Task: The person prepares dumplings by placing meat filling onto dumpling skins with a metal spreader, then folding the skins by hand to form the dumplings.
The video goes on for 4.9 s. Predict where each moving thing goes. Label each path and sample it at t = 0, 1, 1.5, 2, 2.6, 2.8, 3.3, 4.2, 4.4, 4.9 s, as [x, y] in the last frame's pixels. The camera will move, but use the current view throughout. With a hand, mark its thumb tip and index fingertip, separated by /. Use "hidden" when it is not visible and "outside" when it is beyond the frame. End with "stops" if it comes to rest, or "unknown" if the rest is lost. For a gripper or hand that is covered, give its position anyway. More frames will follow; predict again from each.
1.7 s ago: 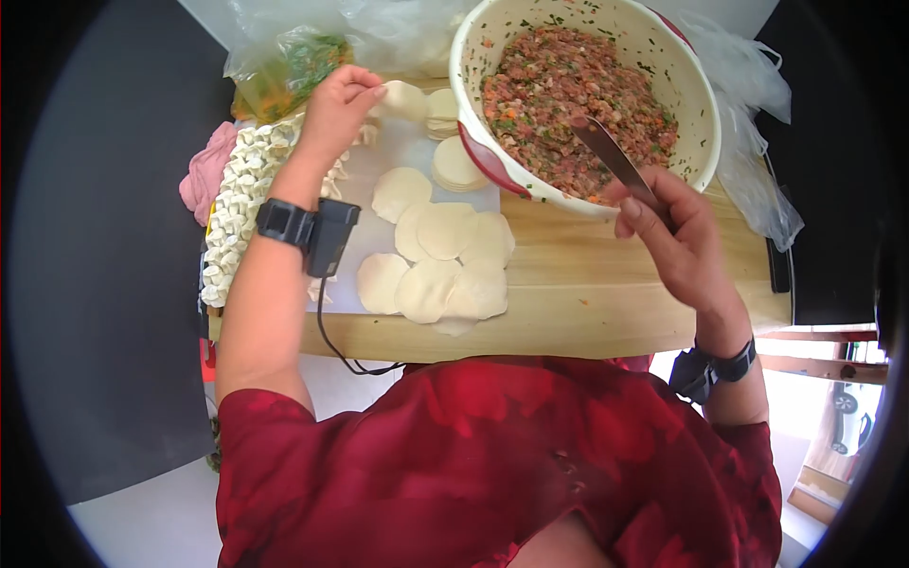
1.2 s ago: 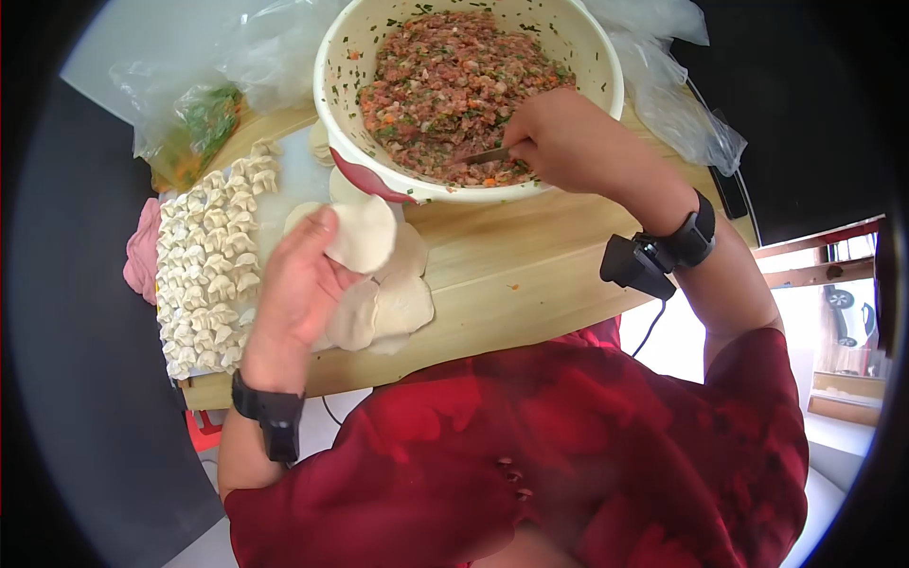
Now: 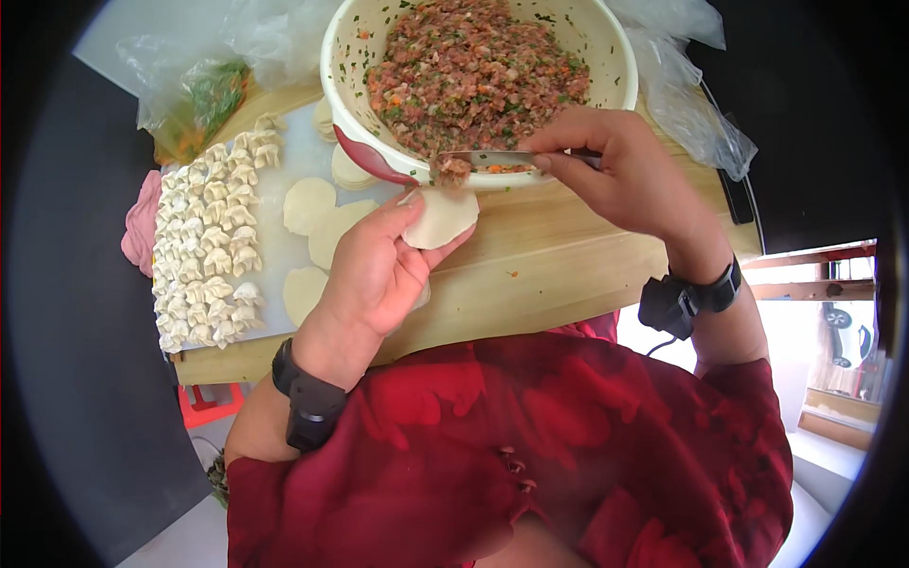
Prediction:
metal spreader: [508, 158] [511, 153] [506, 196] [511, 207] [528, 171] [531, 170] [549, 162] [493, 199] [495, 144] [499, 130]
round dumpling skin: [440, 216] [462, 221] [461, 221] [464, 212] [454, 178] [457, 176] [456, 173] [483, 186] [495, 201] [486, 193]
left hand: [417, 194]/[440, 180] [427, 201]/[463, 189] [415, 190]/[456, 178] [416, 187]/[460, 172] [405, 156]/[442, 134] [407, 154]/[443, 133] [402, 151]/[446, 131] [417, 152]/[483, 147] [450, 165]/[500, 157] [472, 191]/[485, 163]
right hand: [549, 163]/[537, 155] [553, 142]/[540, 142] [573, 207]/[544, 190] [578, 220]/[543, 205] [590, 190]/[567, 170] [587, 184]/[570, 168] [585, 194]/[575, 165] [525, 216]/[513, 198] [518, 189]/[518, 174] [502, 206]/[518, 174]

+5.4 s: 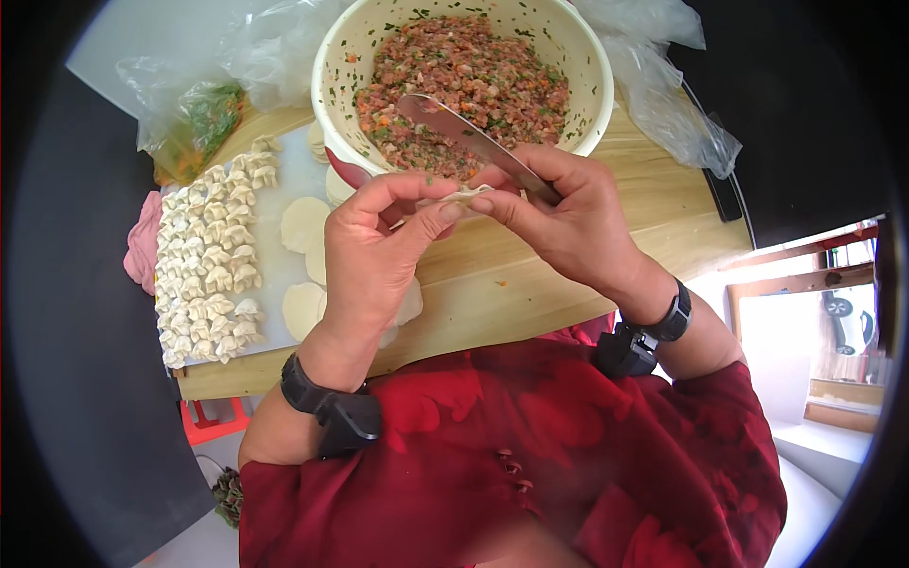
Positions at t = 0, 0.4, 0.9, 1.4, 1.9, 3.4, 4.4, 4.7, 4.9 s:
metal spreader: [480, 146] [447, 183] [472, 148] [509, 160] [519, 154] [491, 99] [467, 130] [427, 96] [457, 131]
round dumpling skin: [457, 200] [452, 200] [433, 202] [262, 198] hidden [269, 184] stops
round dumpling skin: [305, 224] [305, 224] [305, 224] [305, 224] [305, 224] [408, 251] [421, 226] stops
left hand: [451, 209]/[445, 185] [447, 203]/[442, 190] [414, 201]/[400, 186] [253, 201]/[251, 198] [260, 202]/[260, 188] [396, 227]/[410, 219] [403, 196]/[423, 192] [400, 192]/[418, 190] [398, 191]/[416, 189]
right hand: [481, 205]/[488, 187] [482, 197]/[478, 186] [478, 189]/[460, 167] [515, 196]/[500, 194] [528, 188]/[515, 184] [523, 101]/[518, 98] [519, 124]/[515, 125] [471, 94]/[462, 94] [506, 123]/[496, 123]

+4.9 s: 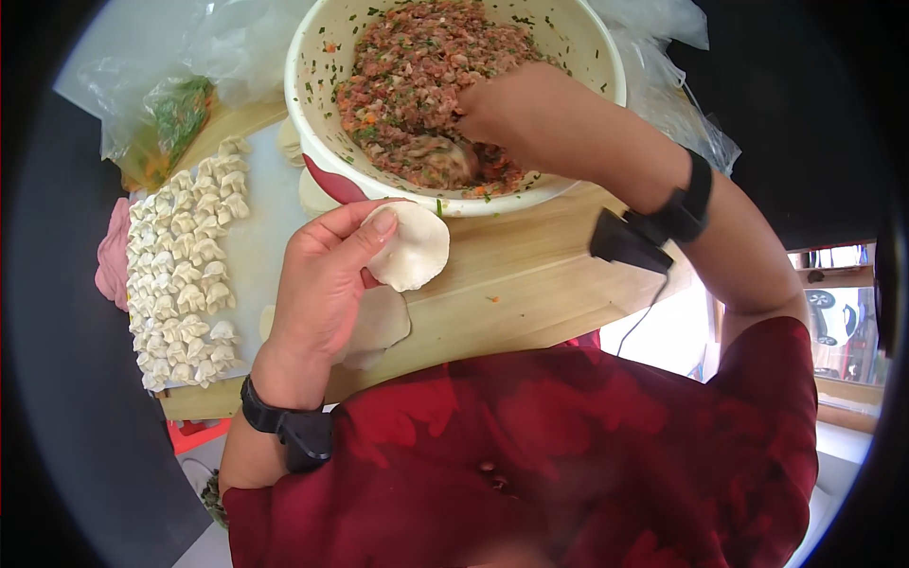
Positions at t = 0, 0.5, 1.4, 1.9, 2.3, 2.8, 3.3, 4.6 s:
metal spreader: [452, 136] [450, 135] [469, 132] [507, 133] [487, 109] [489, 132] [497, 161] [519, 240]
round dumpling skin: [408, 246] [409, 245] [418, 243] [416, 243] [418, 246] [432, 269] [443, 258] [456, 259]
left hand: [386, 214]/[406, 207] [390, 213]/[412, 207] [399, 210]/[421, 204] [396, 209]/[417, 203] [399, 213]/[420, 206] [410, 234]/[435, 229] [412, 229]/[438, 224] [404, 223]/[452, 207]
right hand: [508, 129]/[497, 128] [498, 130]/[501, 131] [520, 122]/[510, 127] [554, 121]/[537, 126] [538, 100]/[522, 101] [531, 107]/[515, 107] [533, 151]/[522, 148] [589, 244]/[562, 234]

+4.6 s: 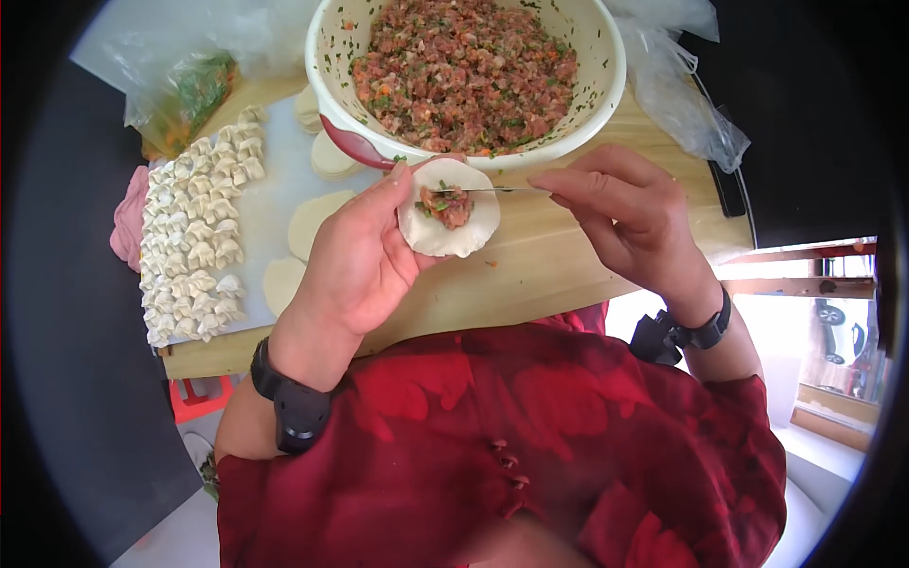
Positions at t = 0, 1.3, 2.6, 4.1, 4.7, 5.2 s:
metal spreader: [508, 189] [527, 123] [484, 61] [396, 98] [520, 59] [519, 91]
round dumpling skin: [449, 207] [437, 142] [456, 136] [410, 143] [248, 192] [245, 190]
round dumpling skin: hidden hidden hidden hidden [340, 221] [368, 220]
left hand: [401, 170]/[448, 160] [387, 107]/[423, 94] [430, 124]/[457, 105] [376, 138]/[370, 130] [239, 192]/[236, 189] [334, 209]/[328, 186]
right hand: [579, 198]/[548, 181] [575, 160]/[555, 132] [503, 113]/[495, 114] [440, 135]/[428, 119] [537, 107]/[514, 88] [557, 98]/[549, 90]

